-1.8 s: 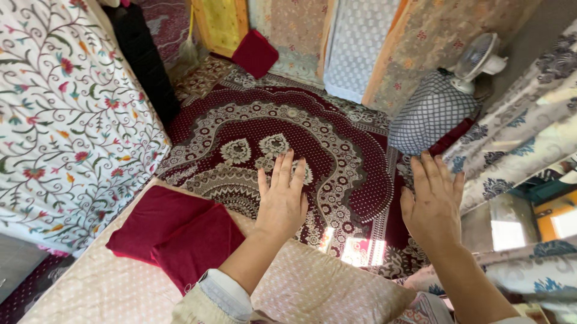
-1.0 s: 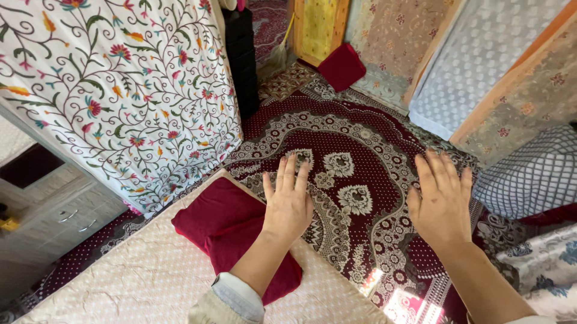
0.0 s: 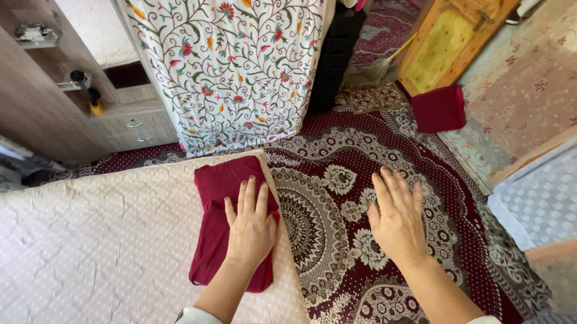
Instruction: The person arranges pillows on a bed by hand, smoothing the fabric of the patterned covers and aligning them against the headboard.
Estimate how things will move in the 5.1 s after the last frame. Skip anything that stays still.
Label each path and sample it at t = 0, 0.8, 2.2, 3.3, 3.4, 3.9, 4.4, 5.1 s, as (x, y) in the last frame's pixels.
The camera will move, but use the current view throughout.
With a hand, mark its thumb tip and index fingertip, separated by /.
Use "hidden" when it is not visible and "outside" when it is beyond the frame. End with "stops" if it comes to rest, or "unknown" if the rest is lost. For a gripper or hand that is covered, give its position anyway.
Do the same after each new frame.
maroon velvet square cushion: (231, 245) (231, 245) (231, 245) (226, 248) (223, 252) (200, 308) (199, 305) (187, 313)
left hand: (273, 217)/(261, 184) (256, 195)/(246, 168) (259, 291)/(239, 286) (208, 295)/(216, 292) (207, 297)/(213, 294) outside outside outside
right hand: (370, 201)/(378, 173) (322, 164)/(324, 142) (282, 241)/(273, 228) (224, 222)/(229, 211) (219, 226)/(224, 216) (194, 276)/(189, 267) (215, 248)/(220, 249) (175, 283)/(166, 281)

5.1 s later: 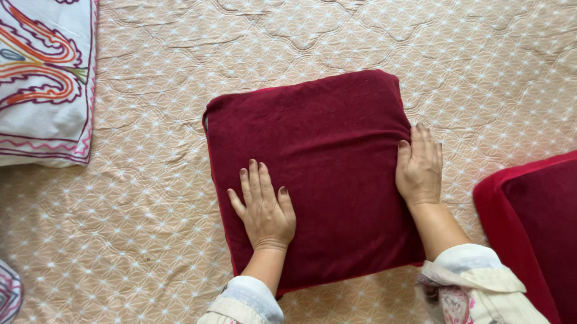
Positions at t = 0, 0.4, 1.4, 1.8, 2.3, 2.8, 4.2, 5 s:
maroon velvet square cushion: (316, 180) (307, 175) (320, 168) (314, 168) (308, 175) (307, 170) (319, 165) (312, 165)
left hand: (283, 190)/(259, 166) (279, 190)/(258, 166) (274, 185)/(254, 160) (270, 183)/(250, 158) (269, 185)/(249, 160) (272, 184)/(252, 159) (278, 183)/(259, 159) (278, 181)/(256, 157)
right hand: (389, 146)/(398, 124) (364, 97)/(373, 80) (373, 166)/(402, 145) (419, 232)/(451, 227) (430, 236)/(460, 226) (387, 164)/(402, 142) (352, 63)/(371, 40) (335, 144)/(355, 124)

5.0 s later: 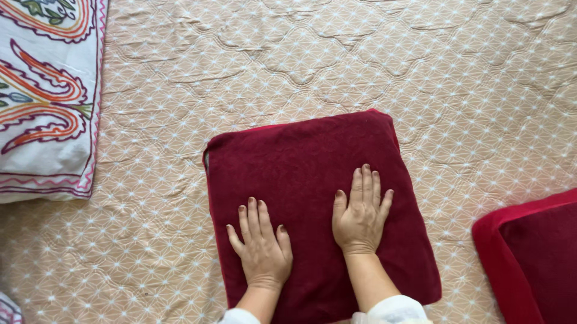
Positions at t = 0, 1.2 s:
left hand: (283, 232)/(260, 207) (285, 218)/(266, 187)

